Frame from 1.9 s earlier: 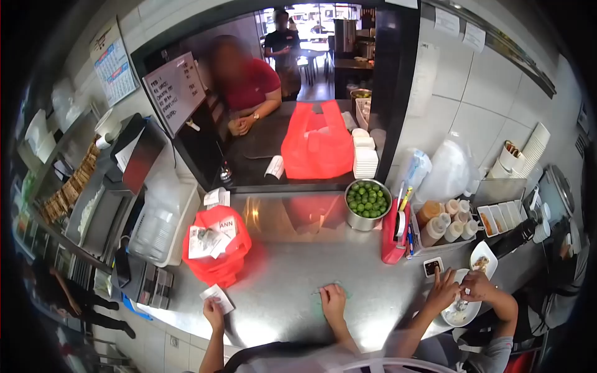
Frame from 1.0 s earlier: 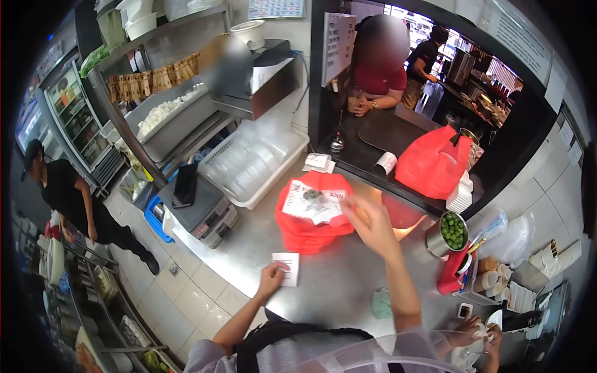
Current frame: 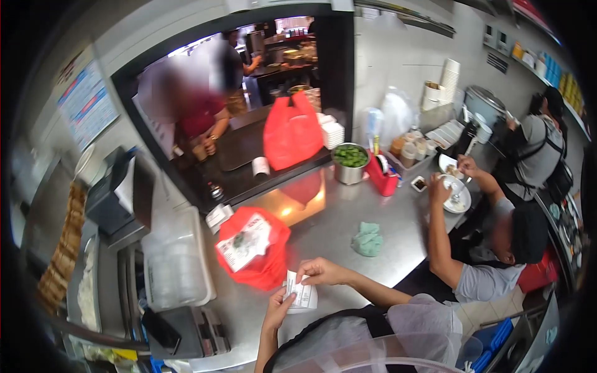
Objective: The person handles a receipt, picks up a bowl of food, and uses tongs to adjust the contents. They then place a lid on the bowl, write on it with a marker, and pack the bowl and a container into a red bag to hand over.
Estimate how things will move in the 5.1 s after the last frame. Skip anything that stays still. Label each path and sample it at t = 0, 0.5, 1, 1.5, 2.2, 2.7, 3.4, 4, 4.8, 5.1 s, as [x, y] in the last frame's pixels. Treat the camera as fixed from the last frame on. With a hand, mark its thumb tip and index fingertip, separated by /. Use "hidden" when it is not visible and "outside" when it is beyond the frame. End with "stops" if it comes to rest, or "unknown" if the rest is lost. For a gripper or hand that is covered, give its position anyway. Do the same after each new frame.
white printed receipt: [304, 299] [358, 239] [381, 220] [385, 214] [372, 209] [360, 232] [348, 235] [296, 250] [298, 230] [323, 243]
white printed receipt: [298, 285] [363, 214] [381, 199] [385, 192] [375, 190] [374, 223] [365, 230] [315, 243] [321, 223] [314, 222]
left hand: [295, 295]/[297, 288] [353, 225]/[354, 224] [375, 205]/[373, 206] [379, 197]/[380, 197] [370, 198]/[368, 197] [368, 230]/[366, 228] [358, 237]/[354, 233] [306, 252]/[300, 248] [311, 232]/[304, 227] [312, 233]/[303, 228]
right hand: [303, 285]/[299, 284] [378, 208]/[376, 195] [389, 176]/[392, 172] [392, 185]/[394, 181] [400, 173]/[396, 171] [403, 211]/[397, 207] [391, 201]/[390, 201] [289, 169]/[285, 168] [310, 209]/[308, 205] [311, 207]/[306, 189]

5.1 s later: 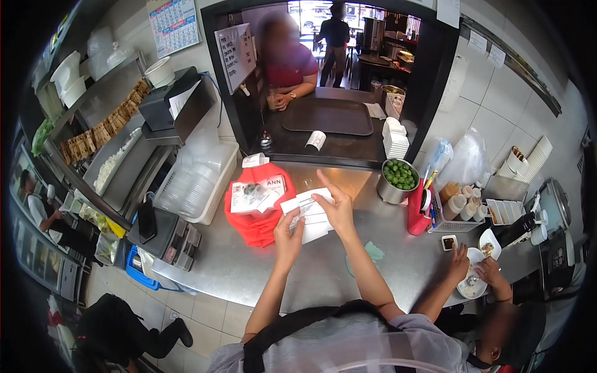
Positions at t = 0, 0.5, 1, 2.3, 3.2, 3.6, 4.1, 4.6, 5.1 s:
white printed receipt: [308, 233] [290, 183] [304, 190] [335, 211] [336, 211] [337, 211] [341, 151] [354, 138] [351, 191]
white printed receipt: [310, 209] [312, 198] [330, 219] [353, 221] [353, 221] [353, 223] [369, 164] [387, 152] [428, 66]
small folded order ticket: [497, 57] [497, 57] [497, 57] [497, 57] [497, 55] [485, 50] stops
left hand: [302, 218]/[299, 209] [300, 198]/[297, 195] [316, 211]/[312, 208] [339, 217]/[338, 220] [340, 217]/[338, 221] [340, 218]/[339, 221] [347, 165]/[345, 169] [365, 154]/[363, 157] [354, 198]/[352, 183]
right hand: [314, 194]/[319, 175] [318, 197]/[322, 196] [328, 213]/[327, 208] [478, 57]/[477, 49] [497, 65]/[498, 58] [490, 64]/[489, 54] [432, 105]/[420, 104] [409, 167]/[401, 156] [449, 76]/[440, 68]

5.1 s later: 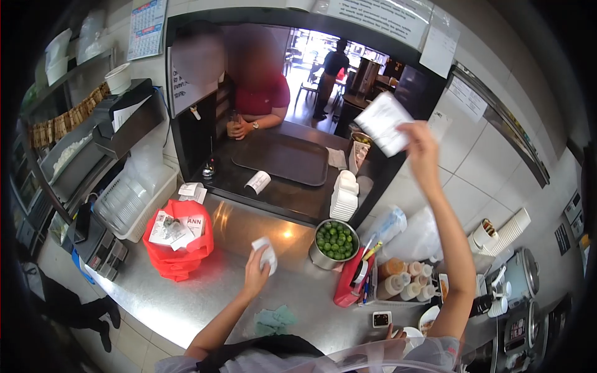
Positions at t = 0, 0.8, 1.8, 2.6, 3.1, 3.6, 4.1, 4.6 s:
white printed receipt: [265, 254] [259, 276] [261, 275] [267, 338] outside hidden hidden hidden
white printed receipt: [385, 123] [489, 123] [488, 118] hidden hidden hidden hidden hidden
left hand: [267, 261]/[266, 245] [258, 285]/[260, 273] [259, 283]/[262, 271] [261, 286]/[265, 273] outside unknown
right hand: [413, 139]/[401, 128] [489, 139]/[491, 130] [482, 128]/[491, 118] [104, 314]/[97, 310] unknown

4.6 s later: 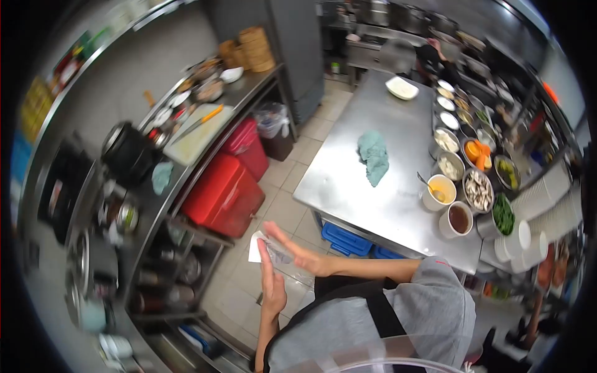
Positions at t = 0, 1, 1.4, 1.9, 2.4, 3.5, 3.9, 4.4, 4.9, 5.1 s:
white printed receipt: [267, 249] [159, 28] [146, 22] hidden hidden hidden hidden hidden hidden hidden
left hand: [280, 271]/[256, 242] [157, 38]/[159, 30] [152, 21]/[152, 19] [156, 2]/outside unknown
right hand: [297, 261]/[275, 223] [275, 162]/[285, 150] [291, 223]/[304, 220] [272, 216]/[281, 217] unknown

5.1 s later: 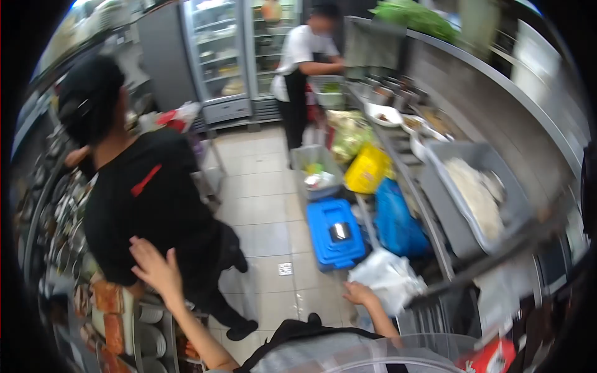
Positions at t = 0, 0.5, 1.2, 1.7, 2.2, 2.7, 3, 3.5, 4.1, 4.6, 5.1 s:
left hand: [167, 250]/[140, 238] [185, 177]/[159, 176] [224, 132]/[208, 118] [209, 113]/[200, 103] [202, 111]/[199, 107] [198, 112]/[195, 111] [207, 101]/[206, 99] [223, 84]/[223, 85] [221, 79]/[222, 80] [212, 78]/[212, 80] [210, 78]/[209, 80]
right hand: [341, 297]/[343, 284] [277, 236]/[275, 228] [264, 172]/[262, 170] [248, 131]/[244, 130] [205, 110]/[200, 111] [215, 96]/[214, 97] [233, 93]/[234, 93] [231, 96]/[231, 99] [214, 76]/[212, 79] [206, 79]/[205, 83] [207, 78]/[208, 82]

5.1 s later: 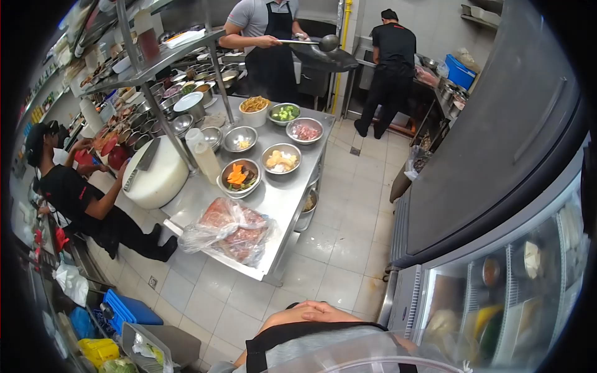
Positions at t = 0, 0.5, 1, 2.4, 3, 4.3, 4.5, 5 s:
white paper bowl of noodles: [254, 110] [254, 110] [254, 110] [249, 104] [258, 102] outside [160, 372] [99, 324]
left hand: [316, 321]/[320, 316] [354, 292]/[356, 286] [312, 167]/[315, 165] [248, 114]/[247, 116] [258, 123]/[257, 124] outside outside [111, 343]/[111, 341]
right hand: [304, 315]/[295, 312] [343, 284]/[332, 282] [346, 180]/[340, 178] [359, 182]/[359, 184] [342, 178]/[344, 182] [189, 330]/[193, 354] [167, 330]/[170, 350] [100, 267]/[103, 274]

